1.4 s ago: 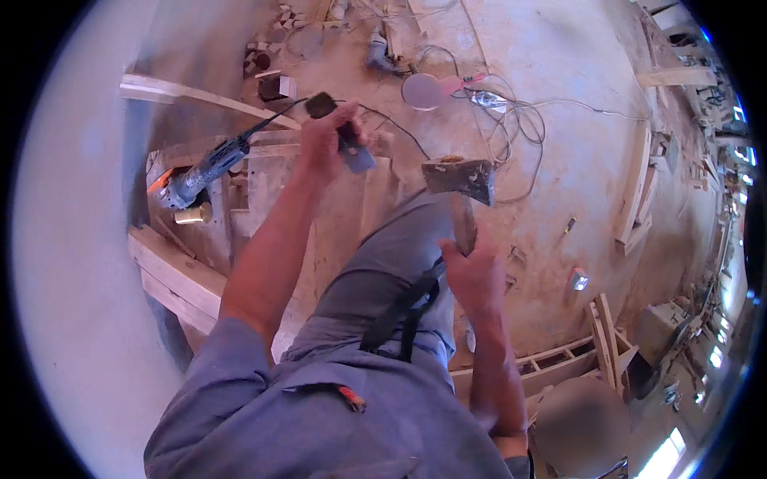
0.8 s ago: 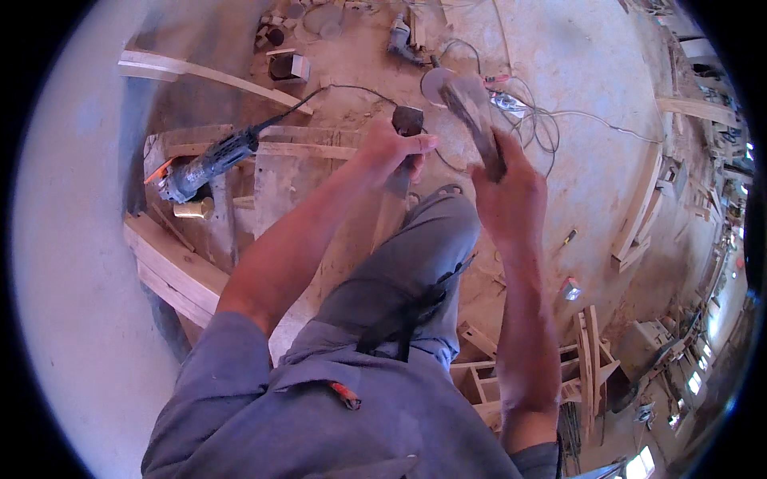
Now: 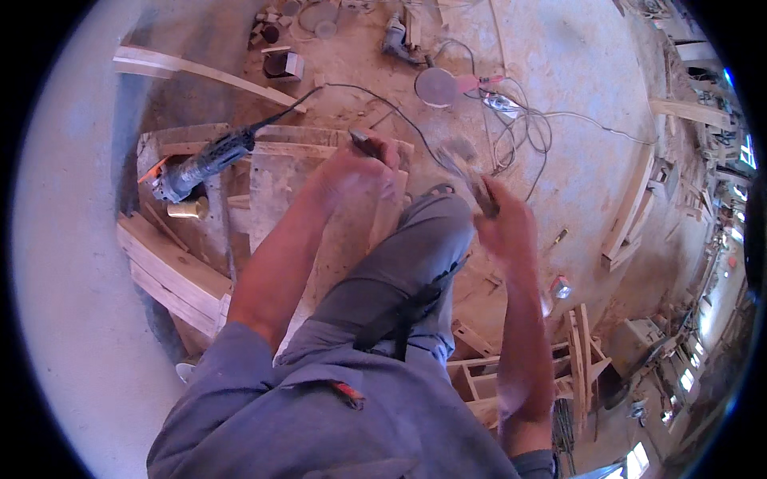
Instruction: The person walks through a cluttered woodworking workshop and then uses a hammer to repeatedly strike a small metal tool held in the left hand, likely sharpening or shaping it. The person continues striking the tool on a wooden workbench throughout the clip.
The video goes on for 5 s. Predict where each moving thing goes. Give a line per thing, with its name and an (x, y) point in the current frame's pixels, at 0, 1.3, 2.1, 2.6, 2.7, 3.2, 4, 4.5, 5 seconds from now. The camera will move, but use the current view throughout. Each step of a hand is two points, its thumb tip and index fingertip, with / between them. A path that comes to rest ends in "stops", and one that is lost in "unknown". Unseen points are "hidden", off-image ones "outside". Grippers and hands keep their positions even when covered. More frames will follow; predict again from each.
hatchet-style hammer with wooden handle: (477, 186) (495, 271) (474, 263) (504, 204) (517, 182) (482, 103) (475, 72) (466, 42) (459, 59)
flat slotted metal plane blade: (372, 153) (379, 231) (338, 222) (426, 230) (444, 218) (415, 143) (363, 155) (365, 149) (371, 150)
left hand: (384, 174)/(383, 169) (387, 231)/(365, 217) (355, 241)/(344, 225) (431, 238)/(418, 215) (452, 225)/(436, 200) (432, 142)/(398, 118) (383, 99)/(356, 88) (387, 109)/(349, 108) (389, 109)/(358, 108)
right hand: (478, 218)/(485, 179) (486, 287)/(487, 271) (462, 279)/(461, 261) (494, 226)/(487, 200) (502, 205)/(495, 175) (472, 126)/(458, 105) (475, 97)/(456, 83) (447, 75)/(463, 63) (438, 78)/(436, 68)

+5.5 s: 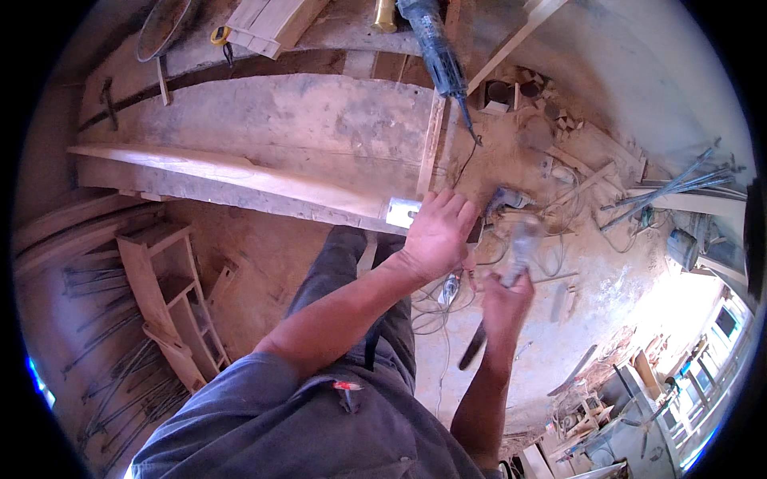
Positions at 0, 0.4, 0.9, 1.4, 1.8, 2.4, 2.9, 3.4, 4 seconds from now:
hatchet-style hammer with wooden handle: (509, 278) (519, 283) (501, 291) (493, 280) (511, 287) (492, 288) (464, 282) (464, 314) (482, 305)
flat slotted metal plane blade: (425, 217) (420, 219) (414, 220) (407, 223) (403, 223) (399, 226) (395, 226) (392, 228) (401, 225)
left hand: (466, 242)/(471, 213) (457, 239)/(468, 216) (454, 240)/(469, 213) (445, 240)/(465, 197) (441, 240)/(458, 192) (444, 243)/(460, 201) (443, 244)/(460, 203) (441, 253)/(451, 207) (441, 244)/(452, 218)
right hand: (489, 269)/(500, 269) (493, 269)/(500, 270) (485, 280)/(493, 277) (475, 276)/(483, 270) (480, 282)/(490, 274) (464, 286)/(470, 273) (445, 290)/(452, 279) (443, 318)/(450, 319) (460, 298)/(469, 302)

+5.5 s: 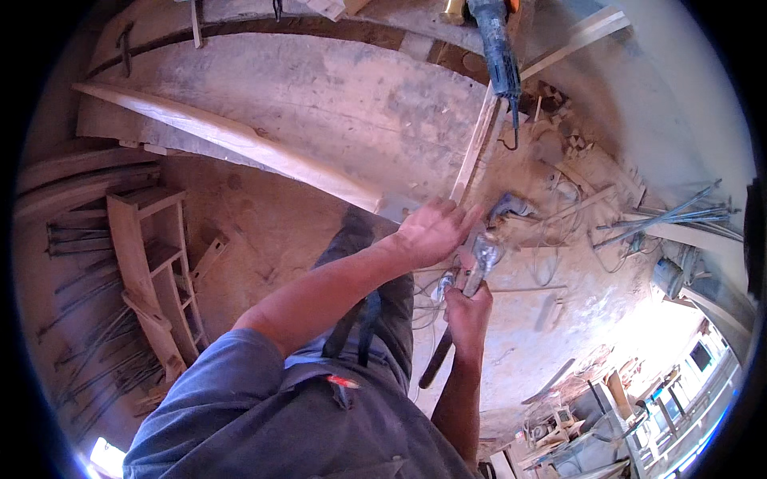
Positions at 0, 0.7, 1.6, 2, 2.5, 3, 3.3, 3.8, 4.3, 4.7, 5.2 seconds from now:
hatchet-style hammer with wooden handle: (471, 287) (478, 317) (476, 317) (495, 327) (448, 299) (456, 305) (462, 312) (469, 320) (476, 316) (506, 313) (468, 274)
flat slotted metal plane blade: (416, 214) (416, 218) (422, 231) (415, 231) (414, 227) (405, 223) (406, 225) (407, 234) (409, 213) (422, 208) (419, 208)
left hand: (455, 237)/(475, 207) (455, 249)/(474, 223) (454, 271)/(484, 245) (449, 266)/(472, 229) (447, 265)/(467, 240) (439, 259)/(461, 234) (434, 261)/(458, 239) (447, 269)/(457, 257) (447, 240)/(471, 210) (448, 223)/(467, 190) (445, 229)/(462, 192)
right hand: (452, 287)/(461, 266) (457, 314)/(466, 319) (456, 311)/(464, 316) (469, 307)/(473, 318) (439, 298)/(447, 297) (438, 296)/(448, 293) (441, 300)/(445, 308) (449, 306)/(454, 314) (456, 303)/(458, 313) (484, 293)/(490, 298) (454, 275)/(468, 266)

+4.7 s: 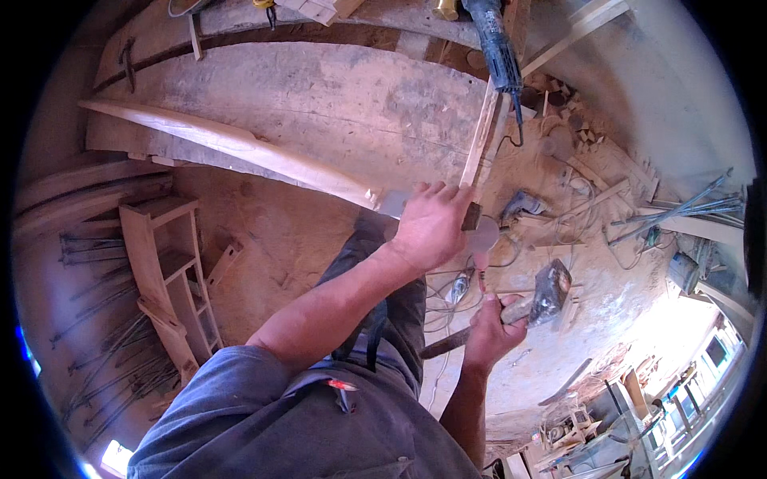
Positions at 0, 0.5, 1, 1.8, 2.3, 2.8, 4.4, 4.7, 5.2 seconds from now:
hatchet-style hammer with wooden handle: (515, 315) (476, 275) (482, 278) (443, 213) (444, 181) (444, 181) (518, 318) (455, 295) (473, 303)
flat slotted metal plane blade: (425, 210) (423, 210) (418, 210) (332, 207) (281, 215) (257, 187) (419, 224) (415, 226) (412, 225)
long pale tapered wooden plank: (248, 147) (248, 147) (248, 147) (248, 147) (248, 147) (231, 157) (242, 145) stops
left hand: (453, 223)/(471, 189) (451, 230)/(466, 191) (448, 224)/(463, 193) (368, 220)/(387, 197) (306, 209)/(306, 188) (290, 194)/(295, 169) (443, 253)/(460, 226) (438, 256)/(454, 228) (430, 253)/(451, 224)
right hand: (493, 295)/(499, 300) (461, 277)/(475, 268) (459, 275)/(478, 261) (436, 230)/(450, 213) (420, 217)/(427, 187) (380, 235)/(381, 207) (493, 297)/(495, 306) (447, 292)/(451, 297) (446, 294)/(454, 294)

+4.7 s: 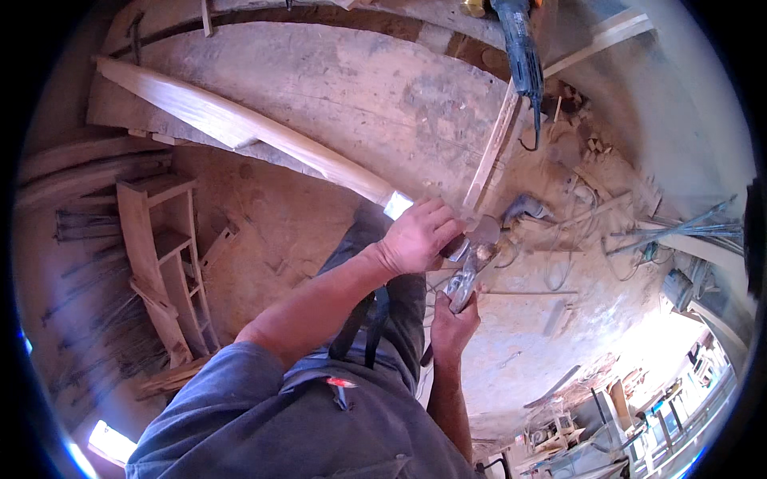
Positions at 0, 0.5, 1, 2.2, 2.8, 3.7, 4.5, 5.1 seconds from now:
hatchet-style hammer with wooden handle: (459, 297) (476, 306) (450, 286) (463, 305) (461, 274) (481, 274) (445, 191) (462, 191)
flat slotted metal plane blade: (423, 224) (420, 223) (412, 218) (404, 215) (410, 204) (406, 203) (337, 203) (348, 242)
left hand: (444, 256)/(463, 230) (436, 252)/(461, 224) (429, 247)/(455, 219) (429, 244)/(449, 224) (433, 226)/(461, 195) (430, 218)/(448, 188) (363, 190)/(358, 172) (376, 264)/(387, 242)
right hand: (449, 293)/(454, 298) (448, 295)/(456, 295) (440, 290)/(450, 291) (444, 306)/(453, 304) (452, 282)/(461, 276) (456, 281)/(467, 261) (448, 215)/(458, 198) (437, 234)/(448, 220)

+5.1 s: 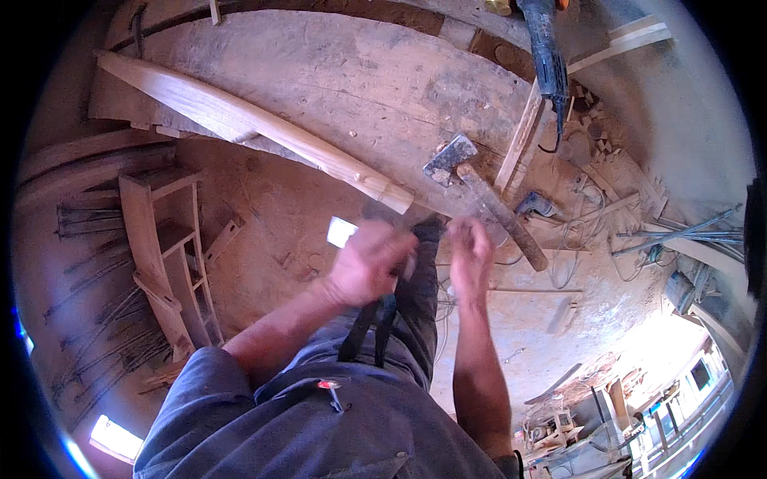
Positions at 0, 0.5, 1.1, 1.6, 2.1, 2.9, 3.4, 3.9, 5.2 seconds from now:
hatchet-style hammer with wooden handle: (482, 192) (482, 192) (481, 193) (450, 234) (402, 318) (321, 300) (267, 260) (272, 266) (299, 212)
flat slotted metal plane blade: (366, 243) (281, 193) (295, 147) (289, 151) (340, 139) (393, 170) hidden hidden hidden
left hand: (394, 266)/(407, 244) (308, 195)/(318, 167) (323, 163)/(334, 150) (316, 165)/(327, 142) (393, 115)/(389, 119) (413, 168)/(435, 175) (356, 213)/(375, 225) (420, 150)/(447, 157) (400, 179)/(451, 131)
right hand: (455, 235)/(467, 222) (396, 215)/(401, 185) (465, 204)/(476, 178) (437, 246)/(451, 238) (383, 303)/(384, 309) (314, 278)/(314, 278) (268, 237)/(266, 240) (278, 251)/(273, 253) (318, 213)/(308, 214)

